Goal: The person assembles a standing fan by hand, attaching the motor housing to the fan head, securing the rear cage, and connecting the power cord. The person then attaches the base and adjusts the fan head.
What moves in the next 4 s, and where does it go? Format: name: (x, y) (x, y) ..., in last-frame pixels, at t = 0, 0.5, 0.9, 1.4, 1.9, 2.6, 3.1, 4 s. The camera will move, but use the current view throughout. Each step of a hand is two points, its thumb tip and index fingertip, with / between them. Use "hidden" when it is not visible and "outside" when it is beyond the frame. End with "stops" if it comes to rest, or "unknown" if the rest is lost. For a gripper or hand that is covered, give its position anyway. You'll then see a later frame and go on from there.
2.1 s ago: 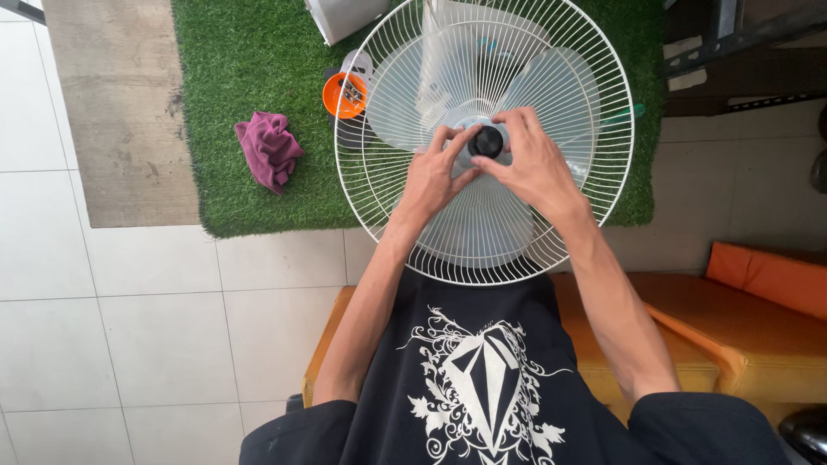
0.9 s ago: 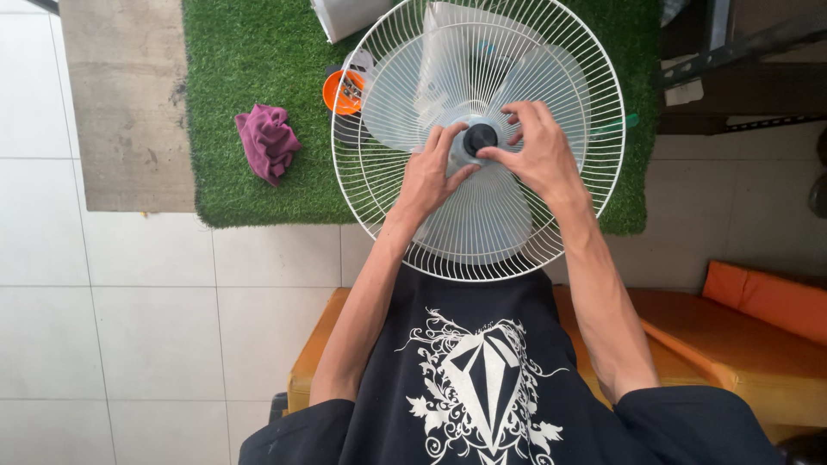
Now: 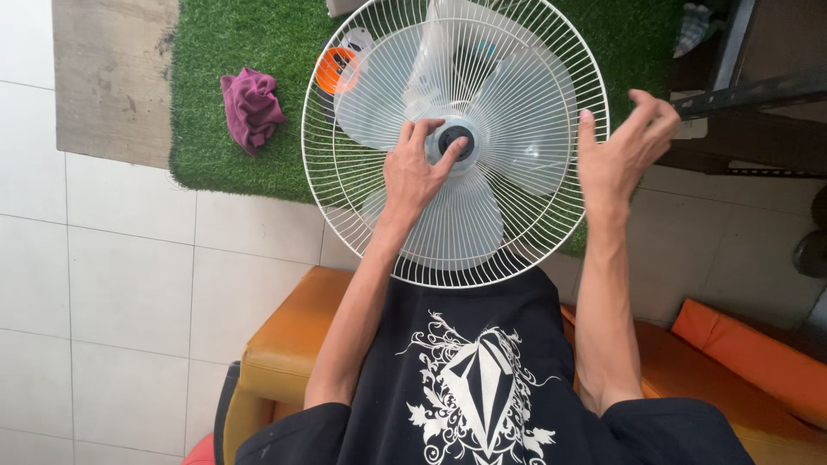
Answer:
left hand: (463, 143)/(440, 123) (461, 152)/(443, 126) (458, 154)/(442, 126) (460, 157)/(448, 129) (480, 217)/(438, 129) (472, 216)/(446, 128) (471, 216)/(445, 131) (468, 181)/(465, 130)
right hand: (587, 114)/(637, 95) (586, 127)/(576, 127) (586, 129)/(576, 129) (474, 161)/(479, 129) (454, 163)/(463, 134) (460, 169)/(465, 133) (451, 162)/(450, 132) (583, 118)/(639, 85)

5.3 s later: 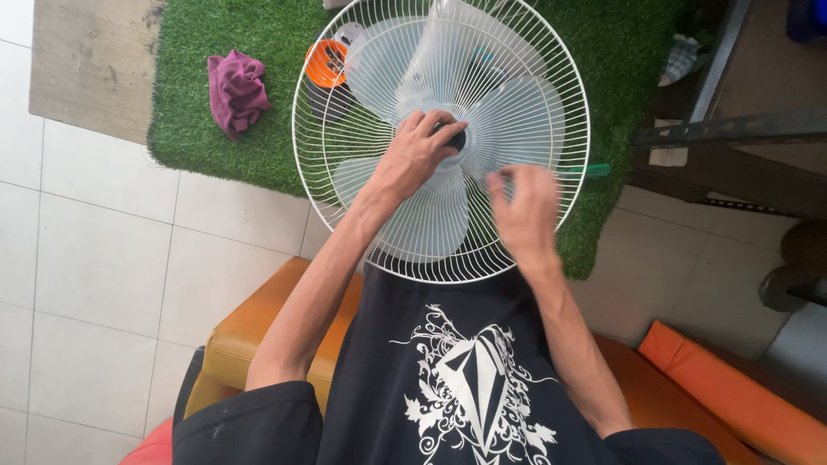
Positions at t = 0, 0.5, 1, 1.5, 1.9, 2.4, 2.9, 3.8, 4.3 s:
left hand: (454, 154)/(463, 125) (456, 159)/(455, 128) (455, 156)/(463, 128) (470, 147)/(448, 129) (455, 154)/(466, 128) (470, 148)/(442, 127) (465, 151)/(462, 121) (422, 130)/(428, 111) (448, 169)/(466, 139)
right hand: (493, 174)/(507, 174) (451, 194)/(456, 210) (450, 190)/(459, 211) (454, 188)/(463, 209) (454, 188)/(463, 208) (452, 187)/(461, 210) (451, 186)/(460, 209) (450, 184)/(475, 160) (605, 144)/(574, 146)

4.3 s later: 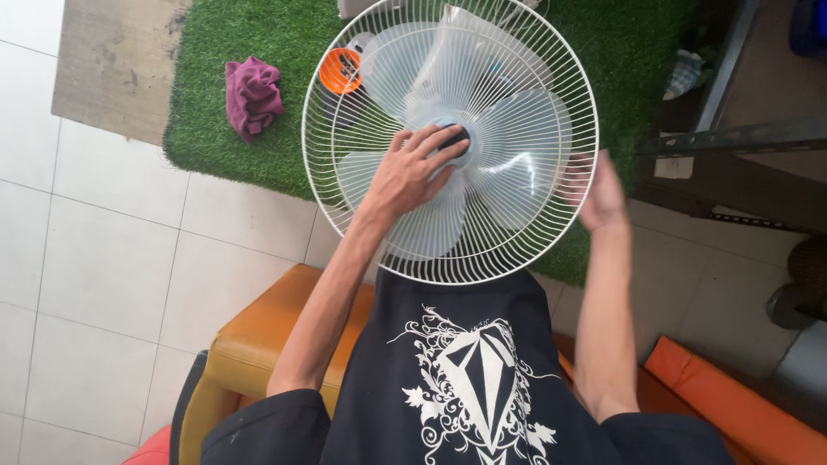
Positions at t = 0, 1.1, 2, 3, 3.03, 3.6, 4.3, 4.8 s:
white fan with wire cage: (451, 136) (431, 135) (468, 130) (541, 109) (540, 107) (523, 114) (466, 127) (461, 135)
black blade cap: (454, 139) (419, 136) (445, 135) (496, 101) (495, 98) hidden hidden hidden
white power cord: hidden hidden hidden (663, 69) (665, 65) (642, 45) (547, 81) (534, 96)
left hand: (448, 171)/(466, 141) (416, 175)/(426, 136) (443, 178)/(453, 136) (495, 134)/(491, 97) (496, 132)/(491, 96) (471, 128)/(495, 125) (419, 155)/(431, 144) (424, 174)/(431, 158)
right hand: (602, 151)/(572, 152) (437, 177)/(443, 148) (471, 169)/(465, 154) (561, 133)/(569, 115) (561, 132)/(570, 113) (524, 119)/(547, 88) (432, 140)/(450, 119) (425, 152)/(439, 131)

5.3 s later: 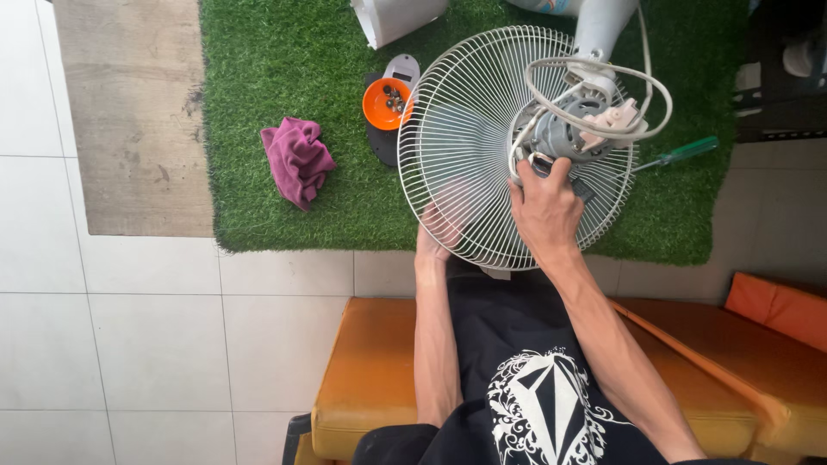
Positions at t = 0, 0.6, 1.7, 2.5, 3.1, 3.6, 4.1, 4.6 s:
orange bowl of screws: (388, 103) (388, 103) (388, 103) (388, 103) (388, 103) (388, 103) (381, 84) (352, 68)
white power cord: (601, 97) (577, 110) (591, 93) (649, 39) (570, 35) (559, 65) stops
left hand: (434, 198)/(448, 188) (432, 196)/(411, 180) (566, 118)/(547, 105) (582, 112)/(570, 97) (435, 121)/(433, 113) (376, 118)/(360, 112) stops
right hand: (509, 186)/(520, 169) (511, 191)/(518, 171) (610, 139)/(619, 119) (658, 60)/(737, 20) (534, 91)/(554, 58) (438, 93)/(448, 86) (398, 86)/(407, 76) (375, 78)/(382, 74)

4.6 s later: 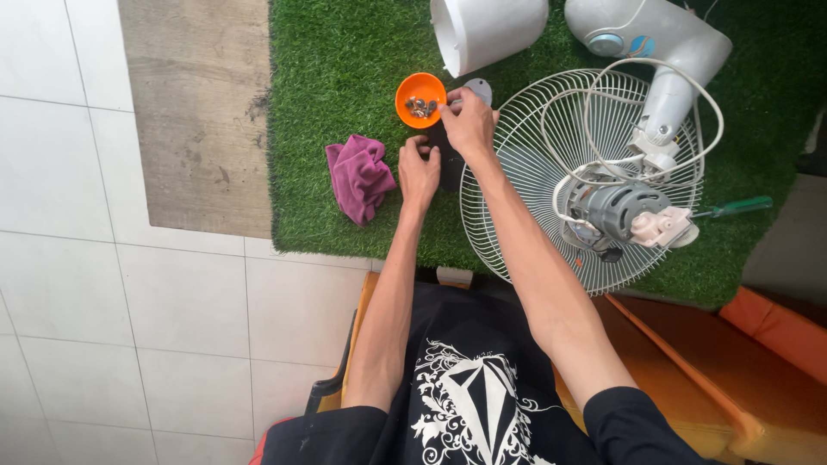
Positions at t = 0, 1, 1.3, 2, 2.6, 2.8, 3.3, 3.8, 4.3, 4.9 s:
orange bowl of screws: (420, 101) (441, 115) stops
white vented motor housing: (490, 28) (529, 24) (753, 151) outside outside stops
white power cord: (633, 123) (633, 123) (631, 121) (625, 117) (633, 113) (639, 107) (723, 149) (738, 138) (486, 235) (427, 173)
left hand: (436, 148)/(423, 137) (479, 65)/(477, 47) (594, 154)/(596, 115) (591, 171)/(576, 140) (590, 138)/(581, 144) (609, 142)/(616, 146) (639, 127)/(632, 126) (596, 120)/(616, 87) (491, 218)/(488, 208) (418, 165)/(415, 166)
right hand: (440, 106)/(447, 100) (588, 45)/(598, 31) (721, 207)/outside (745, 218)/outside (754, 155)/(802, 152) (663, 148)/(666, 150) outside outside (511, 284)/(509, 270) (614, 291)/(609, 278)

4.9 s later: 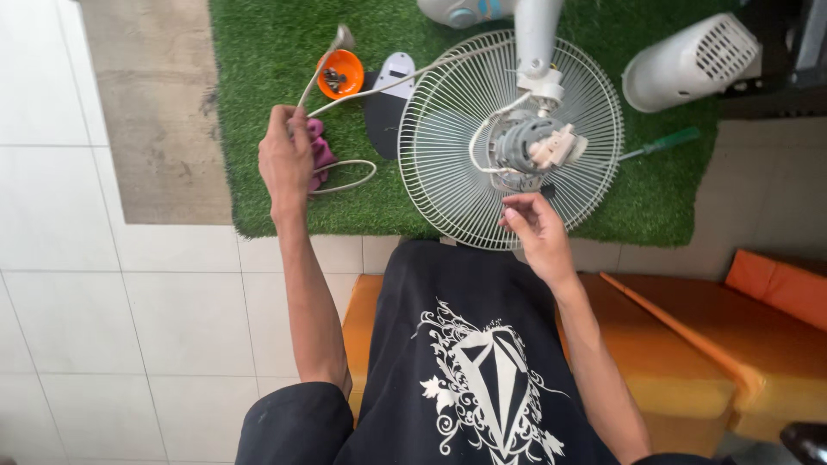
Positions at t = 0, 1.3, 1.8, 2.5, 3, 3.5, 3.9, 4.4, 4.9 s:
white vented motor housing: (689, 63) (646, 39) (661, 42) (649, 62) stops
left hand: (297, 112)/(301, 118) (439, 124)/(419, 108) (437, 139)/(435, 131) (449, 157)/(440, 129) (450, 177)/(457, 128) (451, 175)/(462, 136) (453, 175)/(460, 134) (462, 173)/(455, 136) (463, 175)/(452, 148)
right hand: (509, 212)/(505, 201) (625, 55)/(704, 9) (674, 73)/(749, 33) (614, 125)/(631, 109) (516, 185)/(522, 170) (500, 179)/(509, 169) (492, 183)/(498, 171) (494, 179)/(501, 172) (486, 179)/(494, 166)

